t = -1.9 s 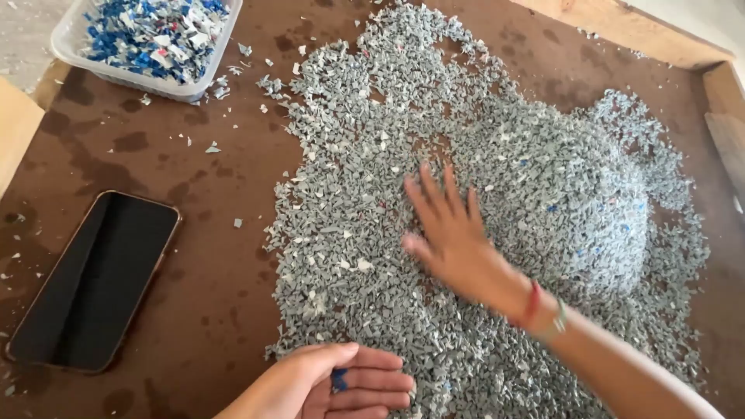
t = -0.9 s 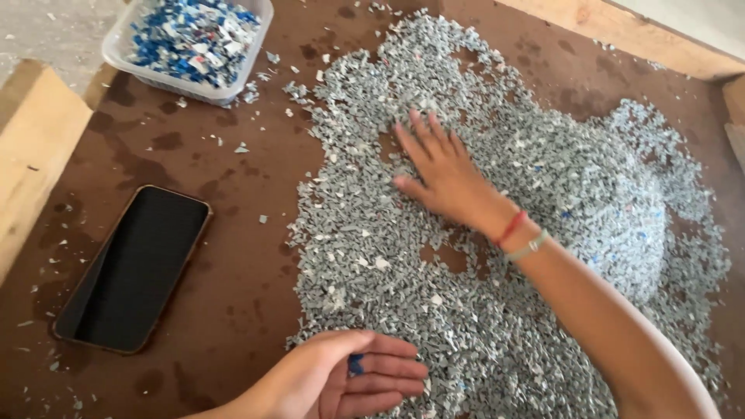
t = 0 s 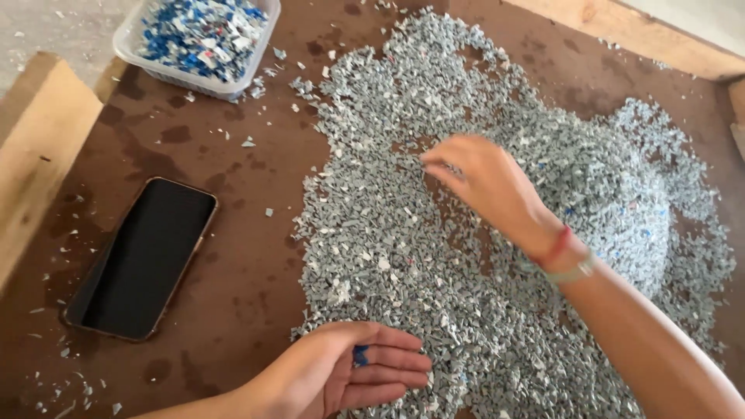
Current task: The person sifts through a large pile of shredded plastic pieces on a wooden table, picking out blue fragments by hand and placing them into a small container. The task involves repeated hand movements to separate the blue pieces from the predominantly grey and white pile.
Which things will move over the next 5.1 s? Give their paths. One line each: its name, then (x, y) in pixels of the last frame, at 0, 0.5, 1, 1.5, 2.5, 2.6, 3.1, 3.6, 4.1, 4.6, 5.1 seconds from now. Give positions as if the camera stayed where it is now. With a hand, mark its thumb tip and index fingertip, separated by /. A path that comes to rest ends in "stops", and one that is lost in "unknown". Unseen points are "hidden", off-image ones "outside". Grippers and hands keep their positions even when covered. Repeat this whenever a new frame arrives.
bunch of blue plastic fragments: (360, 355) (359, 346) (358, 341) (358, 348) (358, 374) (356, 375) (347, 362) (344, 347) (337, 348) (339, 311) outside
left hand: (382, 320)/(417, 346) (381, 309)/(414, 333) (380, 304)/(416, 332) (378, 313)/(417, 339) (378, 335)/(416, 364) (374, 335)/(414, 364) (362, 323)/(403, 350) (387, 302)/(432, 327) (347, 319)/(387, 339) (339, 270)/(377, 276) (516, 399)/(543, 375)
right hand: (428, 172)/(422, 159) (409, 144)/(404, 139) (411, 137)/(406, 136) (418, 144)/(424, 146) (442, 232)/(447, 232) (492, 191)/(489, 193) (610, 131)/(597, 130) (731, 240)/(737, 256) outside (719, 283)/(699, 268) outside/(593, 354)

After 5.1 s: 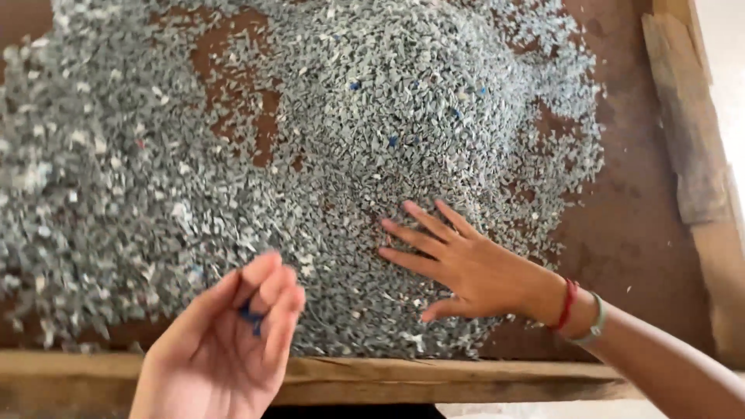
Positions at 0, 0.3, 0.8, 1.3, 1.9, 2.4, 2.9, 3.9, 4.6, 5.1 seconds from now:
bunch of blue plastic fragments: (251, 317) (243, 288) (264, 299) (276, 318) (273, 318) (251, 318) (255, 287) (250, 273) (253, 272) (269, 273)
left hand: (233, 286)/(275, 261) (230, 248)/(233, 243) (242, 273)/(283, 253) (253, 286)/(290, 279) (258, 286)/(289, 303) (241, 292)/(269, 298) (228, 260)/(282, 224) (213, 252)/(276, 204) (218, 250)/(282, 206) (240, 257)/(291, 208)
right hand: (422, 322)/(377, 248) (479, 353)/(420, 292) (376, 310)/(332, 246) (398, 196)/(378, 177) (388, 215)/(373, 203) (392, 197)/(382, 191) (392, 208)/(385, 193) (398, 192)/(392, 182) (400, 205)/(394, 194) (407, 195)/(404, 208)

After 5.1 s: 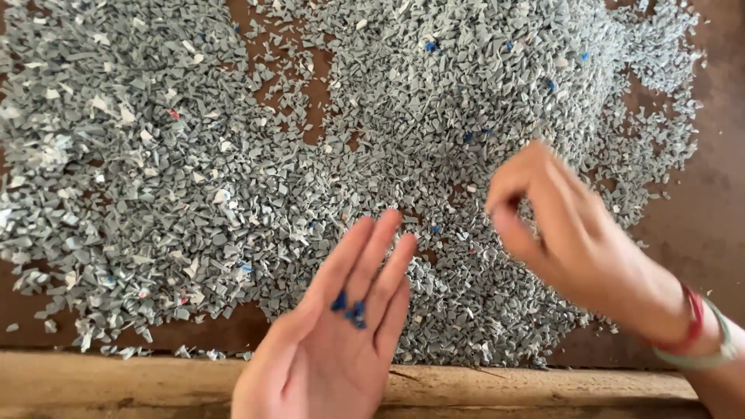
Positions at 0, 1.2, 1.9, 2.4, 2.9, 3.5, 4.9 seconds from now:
bunch of blue plastic fragments: (350, 310) (321, 309) (318, 316) (330, 312) (325, 321) stops
left hand: (317, 291)/(371, 221) (281, 286)/(343, 213) (278, 293)/(346, 218) (300, 290)/(354, 217) (287, 301)/(346, 221) (288, 304)/(344, 221) (284, 292)/(356, 222)
right hand: (505, 202)/(499, 218) (439, 263)/(430, 249) (408, 274)/(411, 260) (445, 266)/(457, 259) (425, 279)/(403, 274) (422, 281)/(419, 257) (440, 236)/(439, 227)

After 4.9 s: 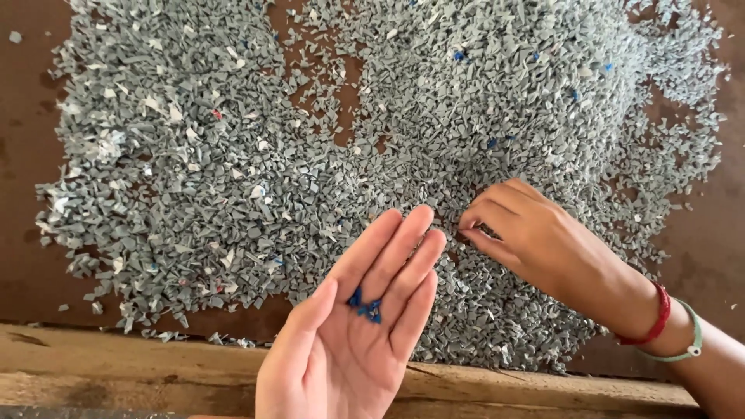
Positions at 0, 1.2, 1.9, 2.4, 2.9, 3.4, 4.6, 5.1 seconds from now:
bunch of blue plastic fragments: (365, 306) (415, 315) (367, 293) (359, 297) (366, 299) (366, 306) hidden hidden
left hand: (331, 279)/(395, 218) (395, 283)/(456, 239) (334, 261)/(389, 211) (325, 267)/(378, 213) (331, 274)/(378, 216) (330, 282)/(372, 224) (330, 290)/(341, 280) unknown
right hand: (465, 238)/(465, 229) (465, 306)/(453, 295) (554, 256)/(527, 222) (493, 362)/(448, 259) (598, 272)/(553, 249) (532, 272)/(506, 191) (597, 252)/(596, 303) (620, 181)/(592, 220)

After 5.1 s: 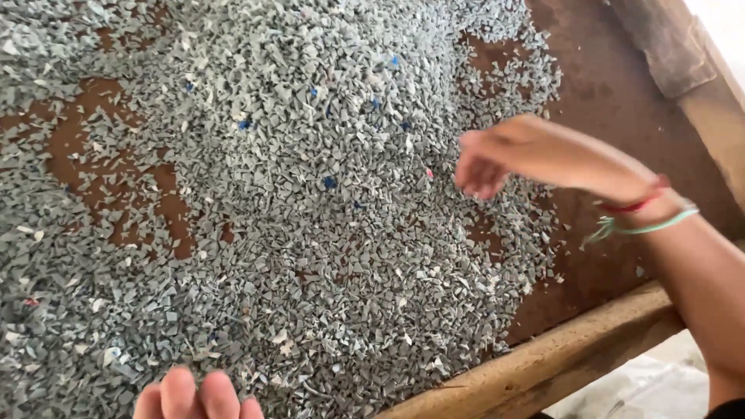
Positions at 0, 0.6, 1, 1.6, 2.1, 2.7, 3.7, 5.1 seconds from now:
bunch of blue plastic fragments: hidden hidden hidden hidden hidden (351, 412) outside outside
right hand: (462, 153)/(464, 195) (479, 169)/(478, 186) (467, 203)/(461, 197) (464, 200)/(462, 196) (476, 193)/(471, 192) outside/(395, 389) (362, 215)/(348, 200) (435, 379)/(441, 378)

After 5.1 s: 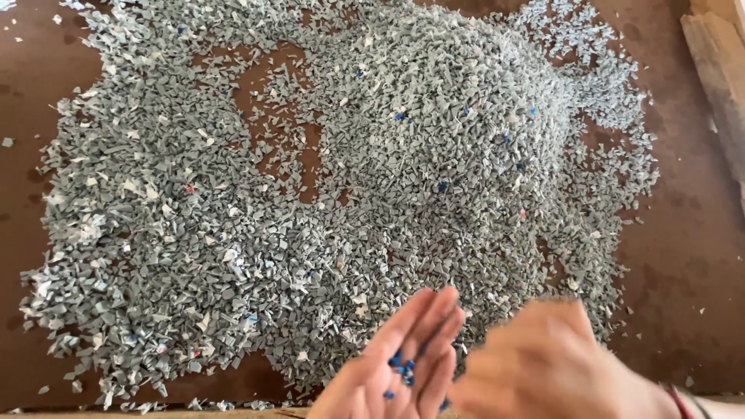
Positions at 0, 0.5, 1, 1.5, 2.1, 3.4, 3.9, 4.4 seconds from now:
bunch of blue plastic fragments: (402, 368) (387, 360) (391, 357) (379, 362) (380, 366) hidden hidden hidden
left hand: (401, 355)/(430, 291) (367, 333)/(418, 285) (359, 326)/(405, 288) (348, 336)/(395, 293) (347, 340)/(397, 296) (308, 339)/(352, 311) unknown
right hand: (495, 385)/(505, 384) (655, 284)/(649, 270) (523, 216)/(502, 223) (551, 210)/(534, 221) (603, 172)/(588, 173) (575, 178)/(516, 235) (576, 185)/(575, 179) (569, 188)/(569, 176)

